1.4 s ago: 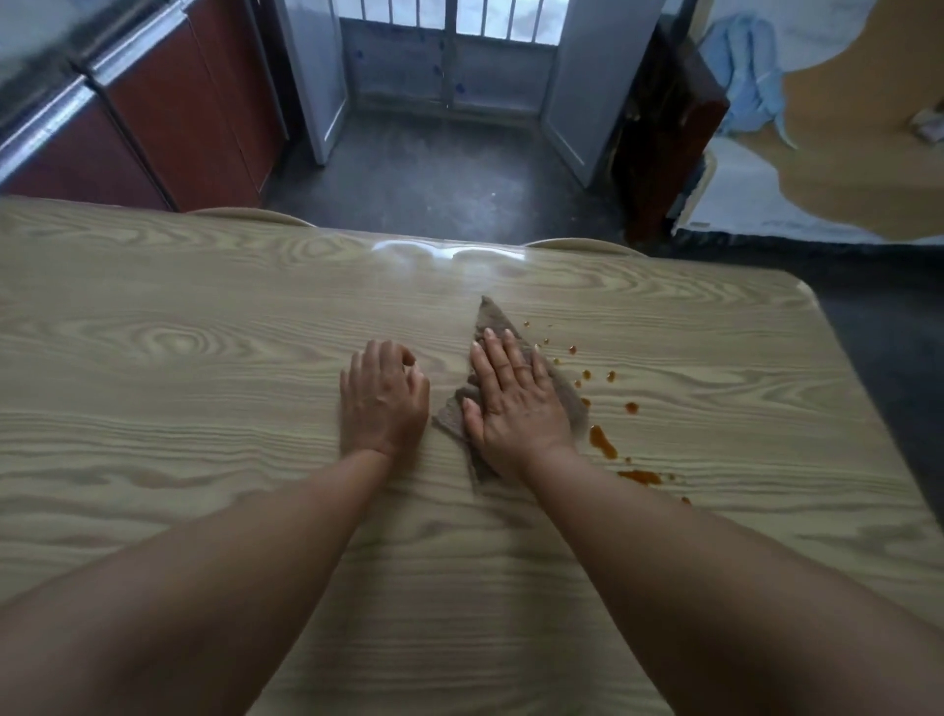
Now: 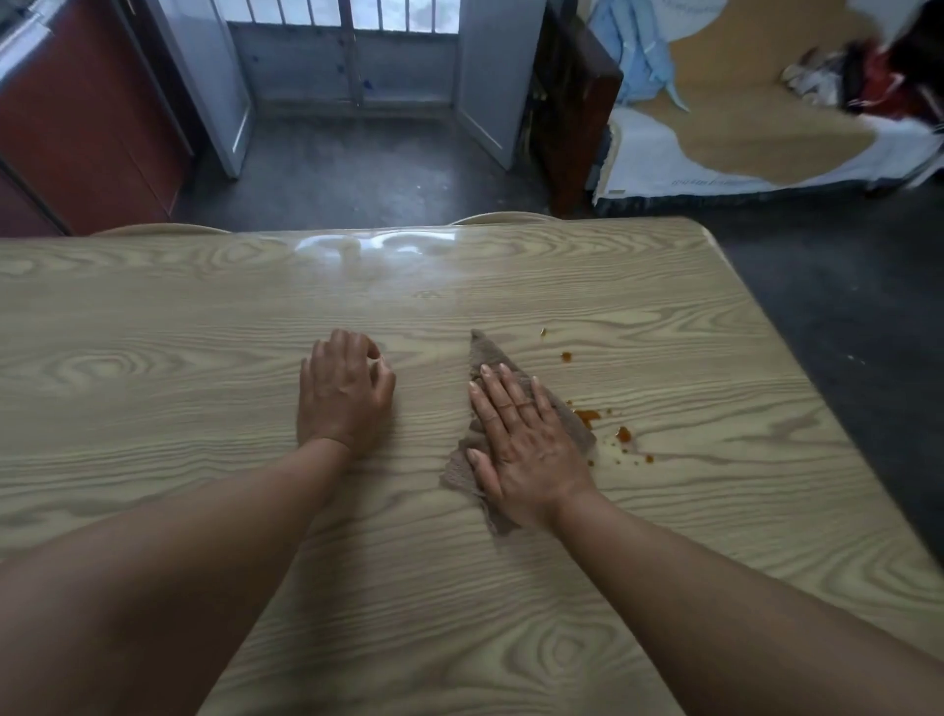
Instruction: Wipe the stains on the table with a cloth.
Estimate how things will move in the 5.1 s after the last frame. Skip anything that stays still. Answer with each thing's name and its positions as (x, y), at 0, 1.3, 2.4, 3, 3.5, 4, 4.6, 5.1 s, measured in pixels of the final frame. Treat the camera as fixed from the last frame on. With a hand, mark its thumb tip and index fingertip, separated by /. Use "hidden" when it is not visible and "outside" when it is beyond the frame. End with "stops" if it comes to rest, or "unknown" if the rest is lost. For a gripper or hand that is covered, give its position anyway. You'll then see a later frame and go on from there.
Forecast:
brown cloth: (510, 430) (575, 414) (593, 484) (583, 467) (703, 482) (553, 496) (591, 514) (601, 398)
left hand: (380, 365)/(369, 362) (398, 373)/(392, 343) (419, 466)/(403, 388) (422, 485)/(414, 394) (424, 487)/(414, 394) (413, 481)/(412, 393) (414, 463)/(415, 390) (394, 395)/(403, 387)
right hand: (471, 447)/(480, 387) (536, 403)/(569, 353) (564, 522)/(582, 450) (583, 480)/(561, 446) (751, 476)/(768, 424) (500, 558)/(503, 480) (542, 574)/(538, 526) (537, 396)/(550, 365)

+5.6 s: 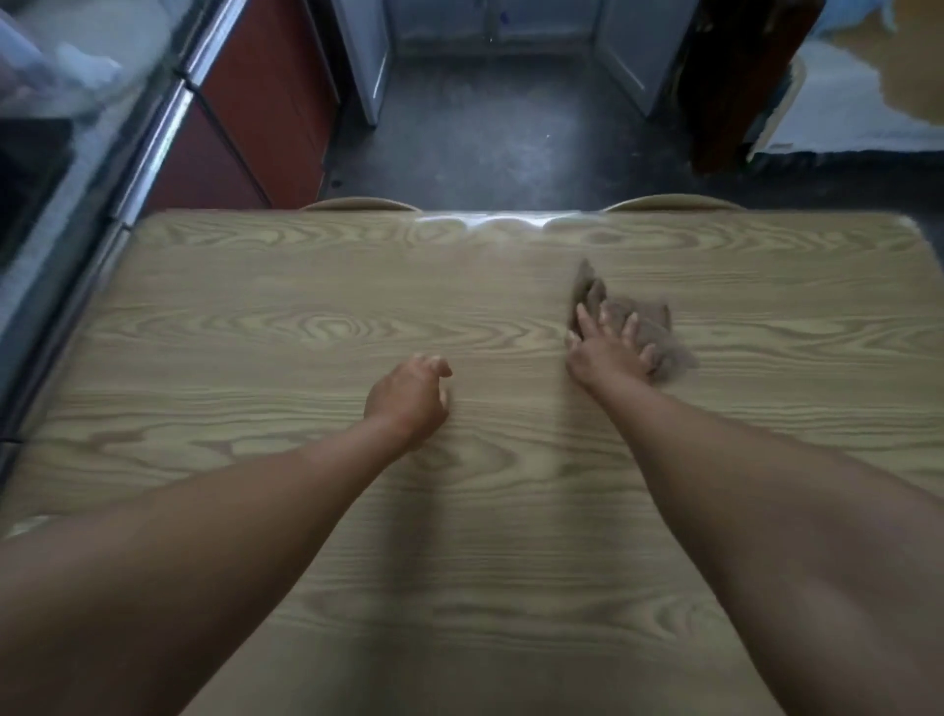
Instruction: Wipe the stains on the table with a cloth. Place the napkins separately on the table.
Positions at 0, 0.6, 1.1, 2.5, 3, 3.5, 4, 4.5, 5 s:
brown cloth: (625, 328) (369, 426) (192, 423) (119, 394) stops
green and white patterned napkin: hidden (12, 629) (12, 629) (86, 658) (154, 656) (220, 638) (269, 630) (272, 645) (250, 654)
green and white patterned napkin: hidden hidden hidden hidden hidden (50, 697) (78, 621) (10, 581) (10, 571)
left hand: (438, 383)/(447, 368) (243, 488)/(262, 478) (52, 426)/(79, 429) (43, 651)/(57, 644) (78, 660)/(97, 641) (101, 649)/(110, 635) (57, 613)/(59, 600) outside (13, 554)/(6, 557)
right hand: (567, 332)/(578, 305) (331, 466)/(361, 436) (41, 464)/(108, 434) (159, 644)/(188, 633) (234, 641)/(240, 642) (288, 624)/(291, 627) (344, 640)/(344, 628) (344, 647)/(342, 642) (326, 652)/(307, 648)

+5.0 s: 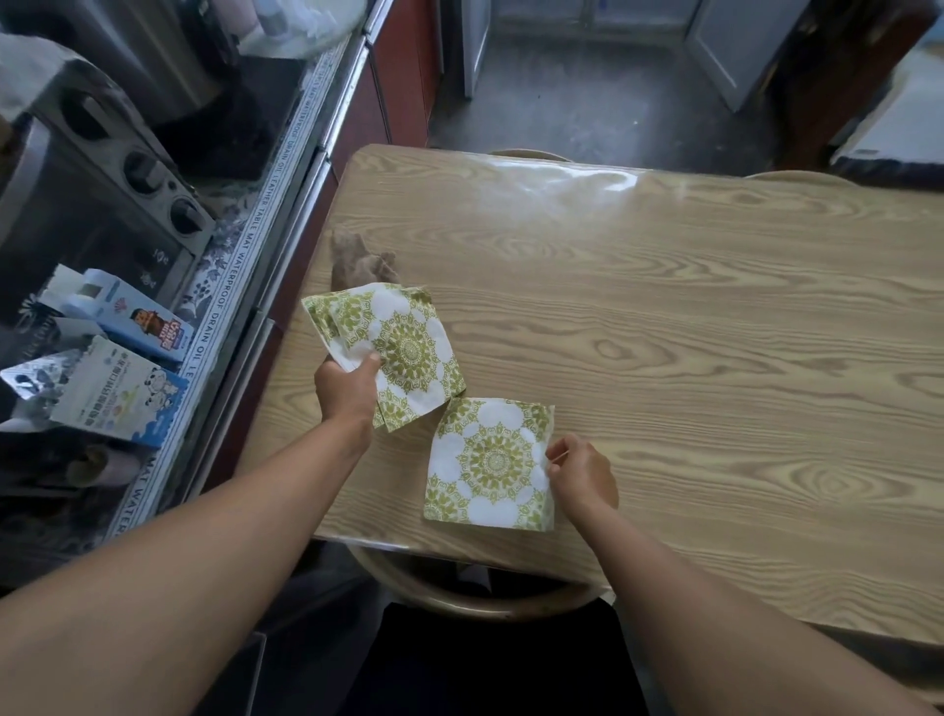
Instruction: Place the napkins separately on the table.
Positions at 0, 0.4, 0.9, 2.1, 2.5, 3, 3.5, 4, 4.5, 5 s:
green and white patterned napkin: (400, 353) (467, 323) (688, 462) (898, 527) (879, 524) (875, 522) (872, 503) stops
green and white patterned napkin: hidden hidden hidden (808, 450) (792, 425) (811, 401) outside outside outside outside
left hand: (374, 353)/(366, 356) (455, 325)/(448, 324) (688, 446)/(652, 440) (793, 440)/(776, 439) (777, 413)/(763, 414) (791, 389)/(792, 388) outside outside outside outside
right hand: (558, 461)/(547, 455) (577, 451)/(583, 452) (781, 461)/(743, 474) outside outside outside outside outside outside outside

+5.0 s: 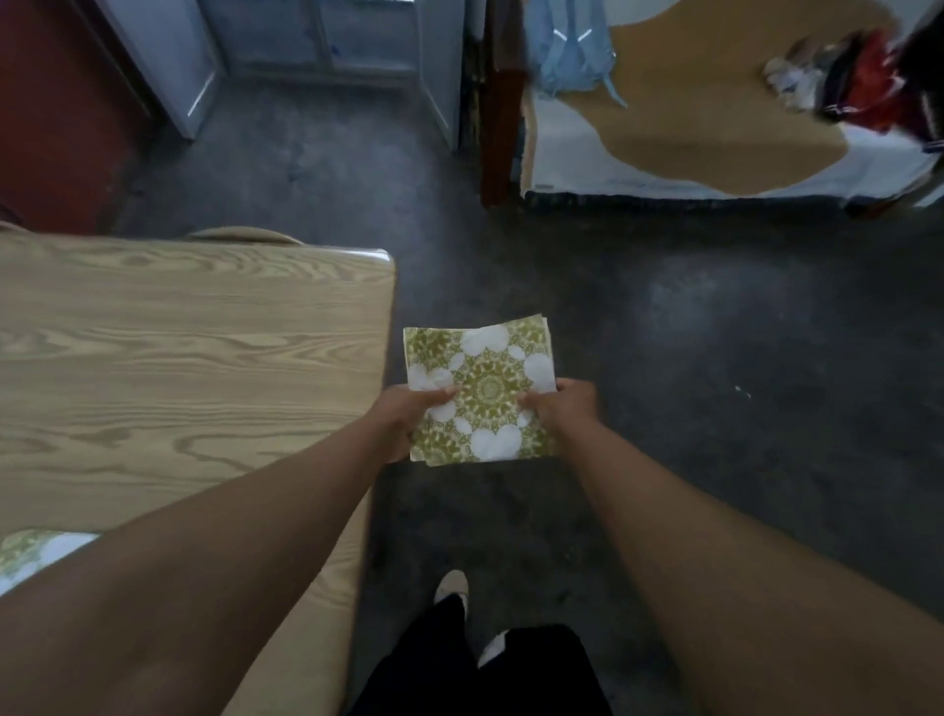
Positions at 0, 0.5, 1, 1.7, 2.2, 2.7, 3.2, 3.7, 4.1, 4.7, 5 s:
green and white patterned napkin: (487, 390) (536, 244) (439, 144) (267, 48) (157, 116) (129, 234) (178, 280) (182, 272) (191, 280) (190, 283) (174, 291)
green and white patterned napkin: hidden (470, 258) (385, 176) (235, 96) (158, 162) (162, 267) (226, 306) (225, 307) (214, 301) (189, 312) (72, 292)
left hand: (461, 394)/(459, 395) (495, 246)/(494, 257) (404, 157)/(401, 179) (252, 78)/(253, 91) (154, 137)/(160, 156) (128, 238)/(165, 276) (224, 307)/(243, 314) (233, 310)/(240, 309) (225, 308)/(227, 294) (202, 316)/(200, 308) (67, 290)/(81, 300)
right hand: (514, 398)/(530, 389) (563, 245)/(567, 246) (461, 142)/(463, 145) (283, 46)/(282, 51) (168, 107)/(163, 118) (135, 207)/(125, 220) (147, 261)/(147, 271) (149, 252)/(155, 257) (156, 262)/(156, 270) (146, 269)/(137, 278) (76, 257)/(86, 260)

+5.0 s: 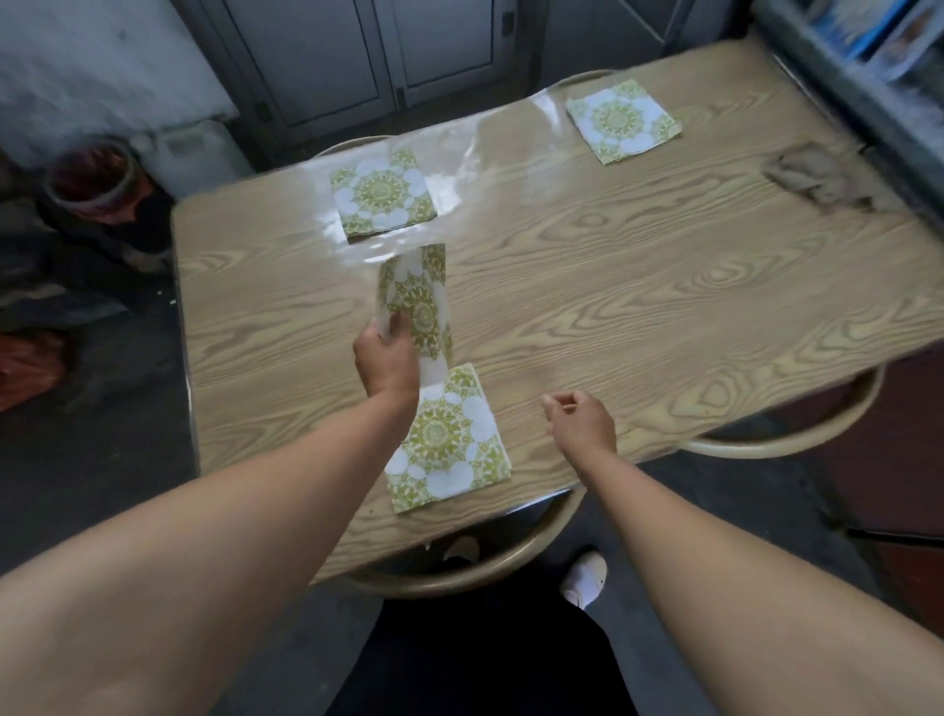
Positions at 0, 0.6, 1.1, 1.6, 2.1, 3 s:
green and white patterned napkin: (417, 314) (674, 368) (719, 343) (741, 304) (773, 299) (782, 303)
left hand: (405, 306)/(409, 314) (665, 351)/(635, 363) (687, 343)/(671, 345) (705, 306)/(684, 299) (729, 311)/(720, 307) (730, 327)/(741, 323)
right hand: (542, 394)/(548, 403) (720, 387)/(726, 389) (783, 341)/(778, 349) (804, 299)/(805, 302) (832, 282)/(830, 285) (832, 298)/(842, 301)

